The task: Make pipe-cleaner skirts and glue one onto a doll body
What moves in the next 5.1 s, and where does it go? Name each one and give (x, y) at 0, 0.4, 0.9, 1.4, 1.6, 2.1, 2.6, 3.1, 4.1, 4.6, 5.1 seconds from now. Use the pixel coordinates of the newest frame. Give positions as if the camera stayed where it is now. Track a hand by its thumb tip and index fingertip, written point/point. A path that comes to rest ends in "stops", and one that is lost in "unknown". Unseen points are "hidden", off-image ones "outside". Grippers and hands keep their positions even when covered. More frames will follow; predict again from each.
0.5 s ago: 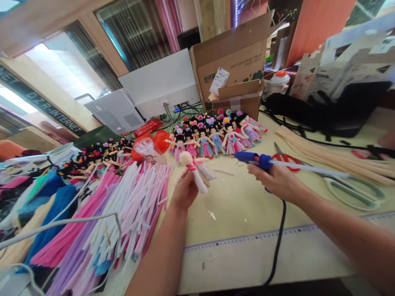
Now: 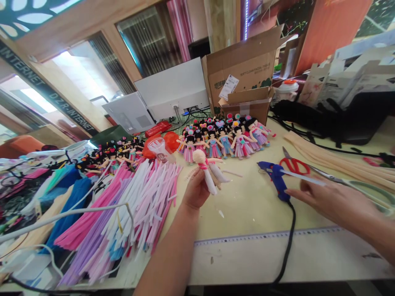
left hand: (205, 168)/(214, 165) (212, 169)/(219, 163) stops
right hand: (287, 192)/(307, 198) (229, 183)/(225, 186) (221, 180)/(208, 169) (222, 180)/(211, 168) (224, 179)/(211, 168) (224, 180)/(211, 168) (223, 181)/(211, 167) (223, 181)/(213, 166) (222, 182)/(213, 167) stops

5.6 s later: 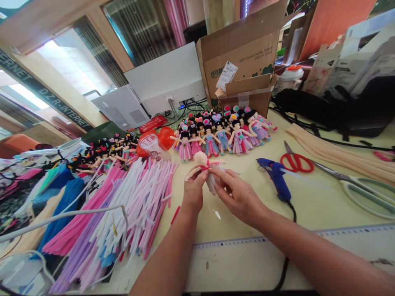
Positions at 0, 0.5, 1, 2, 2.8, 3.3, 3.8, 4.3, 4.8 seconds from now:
pipe-cleaner doll body with white skirt and pink collar: (206, 169) (207, 169) (207, 169) (204, 166) (198, 168) (199, 169) (199, 169) (201, 168) (203, 170)
blue hot glue gun: (274, 171) (274, 171) (274, 171) (274, 171) (275, 172) (251, 162) (235, 171) (236, 172) (232, 176)
left hand: (209, 170)/(208, 170) (210, 170)/(211, 170) (209, 170)/(211, 170) (207, 168)/(207, 169) (199, 167)/(200, 168) (199, 170)/(200, 168) (201, 169)/(203, 168) (203, 169)/(204, 168) (206, 169)/(205, 169)
right hand: (217, 185)/(208, 170) (218, 187)/(208, 169) (218, 189)/(208, 170) (322, 227)/(355, 240) (273, 184)/(278, 179) (245, 173)/(243, 173) (227, 179)/(228, 178) (227, 180)/(231, 181) (227, 182)/(233, 183)

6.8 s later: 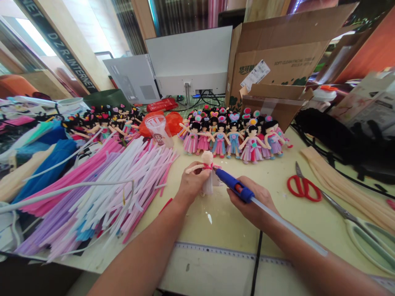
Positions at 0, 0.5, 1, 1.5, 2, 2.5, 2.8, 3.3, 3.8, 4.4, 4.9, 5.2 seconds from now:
blue hot glue gun: (238, 187) (239, 188) (240, 187) (241, 187) (241, 187) (242, 187) (243, 187) (244, 186) (244, 186) (245, 185) (245, 184) (245, 181)
right hand: (231, 190)/(235, 191) (230, 189)/(239, 195) (231, 190)/(239, 194) (231, 189)/(241, 195) (232, 189)/(240, 194) (232, 188)/(241, 194) (233, 188)/(242, 194) (233, 187)/(242, 193) (234, 186)/(242, 192) (234, 186)/(243, 192) (235, 186)/(244, 192) (236, 183)/(245, 190)

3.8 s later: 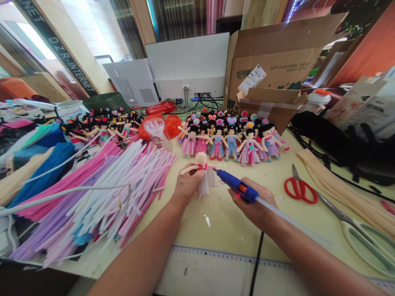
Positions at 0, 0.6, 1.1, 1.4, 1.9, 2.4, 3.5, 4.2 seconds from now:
pipe-cleaner doll body with white skirt and pink collar: (202, 170) (202, 169) (202, 169) (201, 169) (203, 171) (205, 173) (213, 184) (216, 183)
blue hot glue gun: (241, 188) (242, 187) (242, 187) (242, 184) (289, 177) (295, 188) stops
left hand: (204, 171)/(203, 171) (204, 171)/(202, 171) (204, 171)/(202, 171) (203, 170)/(202, 170) (205, 171)/(204, 171) (207, 173)/(207, 173) (217, 181)/(217, 184) (219, 182)/(218, 185)
right hand: (231, 189)/(239, 195) (231, 189)/(240, 195) (232, 188)/(241, 194) (233, 186)/(242, 192) (275, 179)/(279, 188) (300, 226)/(317, 240) (223, 188)/(227, 186) (223, 183)/(226, 187)

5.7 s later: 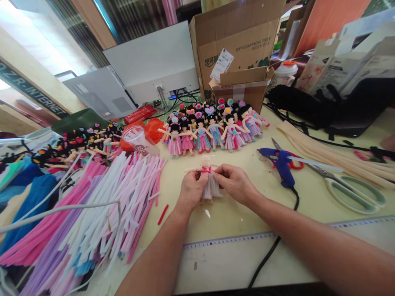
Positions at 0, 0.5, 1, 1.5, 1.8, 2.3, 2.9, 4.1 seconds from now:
pipe-cleaner doll body with white skirt and pink collar: (207, 176) (208, 175) (209, 175) (211, 174) (211, 174) (210, 173) (211, 171) (203, 168)
left hand: (209, 174)/(209, 179) (208, 174)/(209, 180) (209, 174)/(209, 172) (210, 174)/(211, 169) (209, 175)/(210, 170) (210, 172)/(208, 172) (208, 172)/(208, 169) (203, 171)/(203, 168)
right hand: (212, 175)/(214, 180) (212, 177)/(211, 181) (214, 177)/(212, 179) (215, 175)/(213, 178) (216, 174)/(215, 177) (217, 176)/(208, 175) (218, 176)/(205, 176) (217, 180)/(203, 171)

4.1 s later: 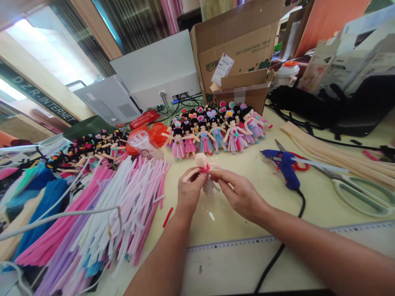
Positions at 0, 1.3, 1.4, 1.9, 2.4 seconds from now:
right hand: (220, 182)/(206, 173) (212, 192)/(216, 183) (211, 195)/(216, 185) (211, 190)/(204, 173) (211, 191)/(204, 174)

